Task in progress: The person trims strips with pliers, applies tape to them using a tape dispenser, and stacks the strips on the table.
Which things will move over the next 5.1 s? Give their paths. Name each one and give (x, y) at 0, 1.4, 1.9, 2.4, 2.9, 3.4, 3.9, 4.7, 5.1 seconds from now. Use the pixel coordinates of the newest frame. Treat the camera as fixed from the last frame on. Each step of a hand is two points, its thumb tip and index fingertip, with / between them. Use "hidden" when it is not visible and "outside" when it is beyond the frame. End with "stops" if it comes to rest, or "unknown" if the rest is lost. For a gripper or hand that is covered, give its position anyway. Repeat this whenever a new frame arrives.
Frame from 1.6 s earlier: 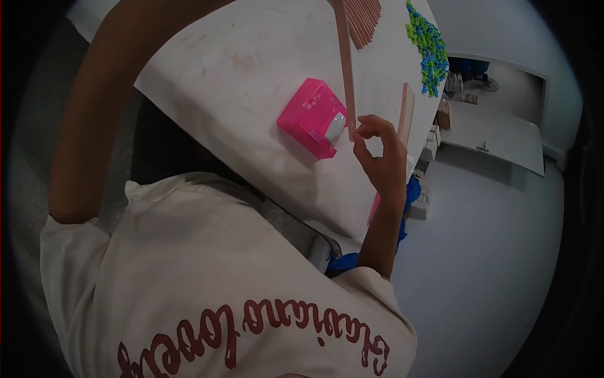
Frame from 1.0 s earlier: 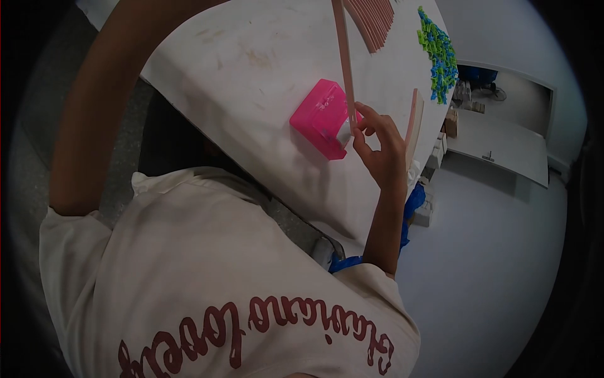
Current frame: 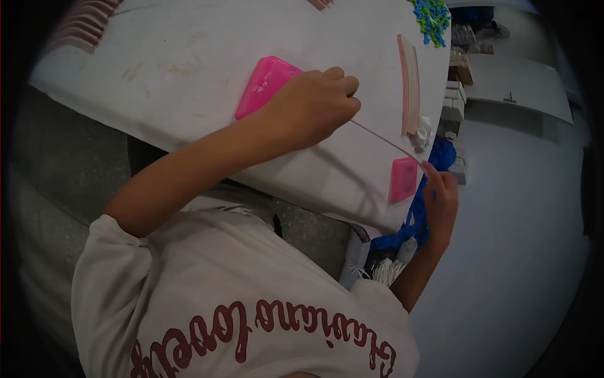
pink strip: (377, 136) (323, 37) outside outside outside outside stops
left hand: (336, 114)/(338, 111) outside outside outside outside outside outside outside outside
right hand: (430, 183)/(427, 164) (422, 89)/(428, 87) (335, 17)/(346, 11) (327, 22)/(335, 18) (326, 25)/(334, 18) (325, 19)/(334, 14) (326, 17)/(335, 13) (328, 16)/(336, 13) (332, 15)/(339, 13)

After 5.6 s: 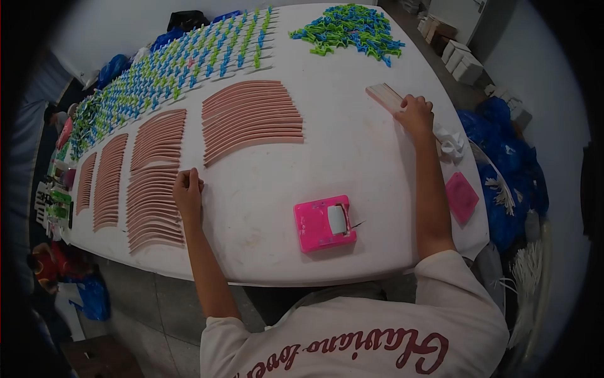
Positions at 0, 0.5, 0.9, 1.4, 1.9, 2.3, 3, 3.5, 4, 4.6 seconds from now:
pink strip: hidden (403, 111) (400, 111) (331, 122) (268, 247) (285, 235) (258, 204) (261, 197) (289, 219) (413, 209)
left hand: (194, 169)/(199, 177) (194, 169)/(199, 176) (194, 170)/(199, 177) (227, 181)/(219, 161) (237, 266)/(218, 259) (224, 262)/(217, 253) (215, 242)/(208, 231) (220, 226)/(216, 217) (246, 231)/(244, 224) (377, 224)/(377, 221)
right hand: (398, 114)/(406, 105) (403, 109)/(404, 108) (397, 107)/(400, 107) (351, 123)/(347, 114) (341, 224)/(330, 216) (386, 199)/(378, 193) (341, 217)/(326, 207) (336, 218)/(320, 213) (364, 215)/(344, 213) (477, 196)/(464, 189)

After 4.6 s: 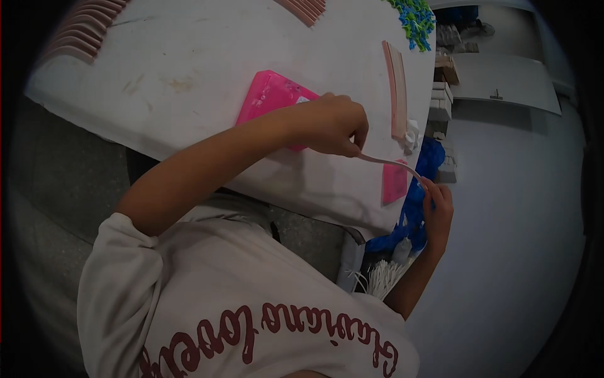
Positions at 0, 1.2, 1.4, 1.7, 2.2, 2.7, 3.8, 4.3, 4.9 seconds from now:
pink strip: (379, 161) (354, 27) (315, 29) (226, 59) (215, 46) (238, 80) (406, 171) (367, 79) (293, 21)
left hand: (351, 150)/(349, 146) (248, 67)/(257, 78) (196, 62)/(196, 60) (139, 8)/(136, 8) (116, 65)/(114, 63) (166, 51)/(165, 47) (355, 136)/(373, 127) (208, 30)/(204, 10) (144, 7)/(133, 7)
right hand: (427, 192)/(423, 179) (373, 152)/(384, 109) (366, 139)/(383, 105) (323, 116)/(315, 92) (305, 113)/(288, 91) (325, 130)/(309, 112) (439, 203)/(449, 204) (452, 151)/(456, 145) (424, 101)/(429, 91)

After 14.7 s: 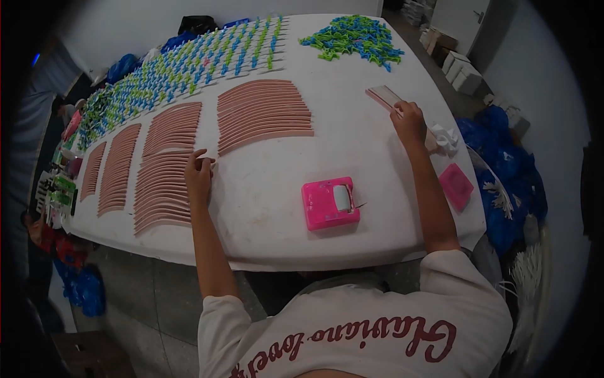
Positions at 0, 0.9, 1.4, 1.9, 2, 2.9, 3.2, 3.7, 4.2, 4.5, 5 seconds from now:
pink strip: hidden (402, 117) (307, 187) (287, 204) (291, 200) (276, 188) (267, 212) (268, 212) (274, 164) (276, 165) (275, 176)
left hand: (208, 160)/(207, 151) (232, 180)/(224, 169) (276, 222)/(259, 178) (238, 211)/(235, 200) (237, 207)/(235, 196) (230, 239)/(241, 197) (222, 219)/(224, 206) (206, 219)/(209, 211) (203, 176)/(205, 168) (209, 178)/(210, 172) (217, 189)/(217, 185)
right hand: (394, 110)/(396, 106) (412, 124)/(415, 122) (365, 192)/(365, 187) (362, 196)/(354, 188) (363, 194)/(354, 188) (355, 200)/(344, 197) (347, 212)/(332, 203) (348, 205)/(336, 196) (339, 192)/(330, 186) (341, 193)/(328, 181) (340, 196)/(325, 189)

